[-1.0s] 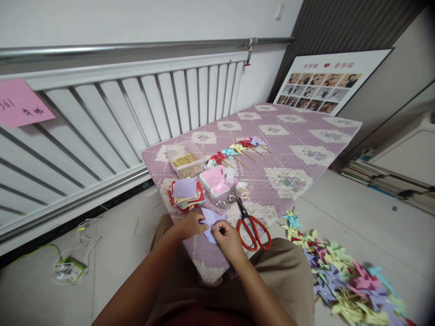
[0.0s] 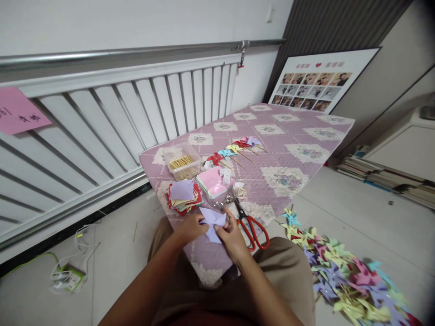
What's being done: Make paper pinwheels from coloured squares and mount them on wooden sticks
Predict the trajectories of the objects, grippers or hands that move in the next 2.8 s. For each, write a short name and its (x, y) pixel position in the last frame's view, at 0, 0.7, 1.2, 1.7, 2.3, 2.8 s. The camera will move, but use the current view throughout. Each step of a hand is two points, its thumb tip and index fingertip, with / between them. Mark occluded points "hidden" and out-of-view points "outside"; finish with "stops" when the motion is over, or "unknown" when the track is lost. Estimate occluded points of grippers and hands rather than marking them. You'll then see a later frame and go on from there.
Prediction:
left hand: (206, 226)/(207, 228) (211, 227)/(210, 229) (212, 223)/(208, 221) (219, 224)/(216, 223) (220, 223)/(218, 225) (221, 222)/(220, 221)

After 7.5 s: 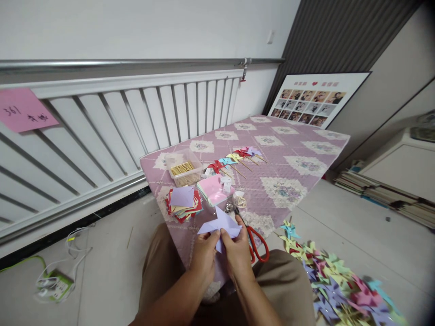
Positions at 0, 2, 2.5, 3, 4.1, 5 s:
lavender paper pinwheel: (220, 226) (214, 238) (214, 237) (215, 235) (215, 234) (202, 224)
right hand: (222, 227)/(236, 215) (220, 239)/(223, 247) (220, 238)/(223, 245) (219, 236)/(223, 215) (221, 234)/(222, 207) (225, 203)/(222, 206)

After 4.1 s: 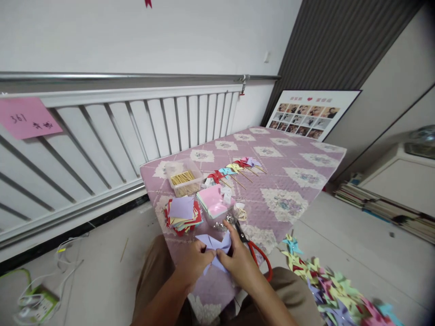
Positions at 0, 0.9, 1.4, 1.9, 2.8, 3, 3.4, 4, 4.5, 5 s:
lavender paper pinwheel: (215, 250) (201, 238) (201, 237) (201, 238) (198, 237) (198, 238) (197, 240) (195, 239) (197, 241) (198, 242)
right hand: (221, 250)/(223, 220) (225, 215)/(223, 218) (210, 218)/(211, 215) (213, 211)/(216, 212) (211, 247)/(213, 246) (213, 250)/(215, 250) (215, 253)/(217, 258) (233, 247)/(230, 248) (229, 246)/(229, 251) (226, 247)/(227, 255)

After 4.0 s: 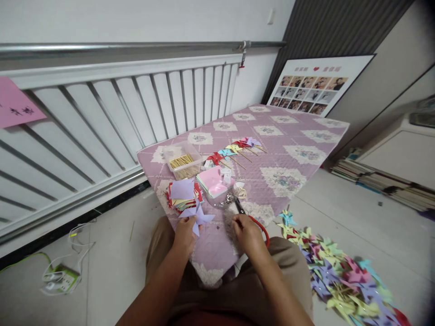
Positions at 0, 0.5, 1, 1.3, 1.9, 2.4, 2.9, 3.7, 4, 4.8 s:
lavender paper pinwheel: (198, 217) (200, 219) (202, 220) (201, 219) (202, 219) (203, 219) (208, 223) (212, 225) stops
left hand: (198, 216)/(195, 215) (199, 217)/(198, 218) (201, 217)/(199, 219) (201, 217)/(200, 222) (202, 219)/(201, 222) (203, 219)/(202, 223) (208, 224)/(208, 228) unknown
right hand: (234, 222)/(231, 224) (231, 221)/(231, 226) (228, 222)/(229, 229) (228, 225)/(229, 230) (229, 226)/(230, 231) (229, 225)/(230, 229) (220, 227)/(219, 231) (217, 232)/(218, 236) stops

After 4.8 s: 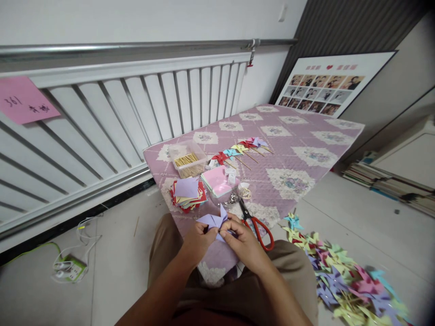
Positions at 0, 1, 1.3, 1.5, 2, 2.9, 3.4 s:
lavender paper pinwheel: (215, 224) (217, 226) (219, 226) (219, 226) (219, 227) (221, 212) (225, 220)
left hand: (215, 229)/(214, 236) (214, 228)/(216, 233) (214, 229)/(214, 235) (213, 228)/(213, 234) (214, 231)/(214, 233) (217, 215)/(219, 218) (219, 223)/(224, 222)
right hand: (221, 230)/(223, 237) (218, 229)/(216, 226) (219, 229)/(217, 226) (219, 228)/(216, 226) (219, 229)/(216, 226) (223, 213)/(221, 214) (225, 215)/(220, 218)

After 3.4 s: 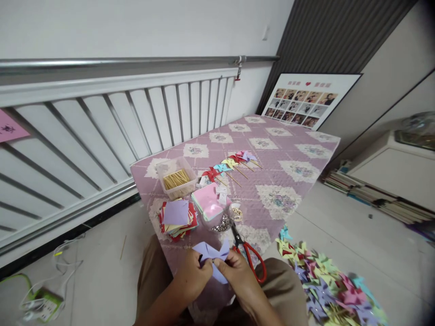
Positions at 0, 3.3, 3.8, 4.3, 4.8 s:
lavender paper pinwheel: (214, 258) hidden (195, 244) (189, 237) (188, 250)
wooden stick: hidden (171, 162) (196, 214) (217, 240) (202, 253)
right hand: (213, 257)/(209, 255) (172, 167)/(174, 168) (196, 219)/(200, 228) (219, 247)/(221, 258) (209, 263)/(212, 276)

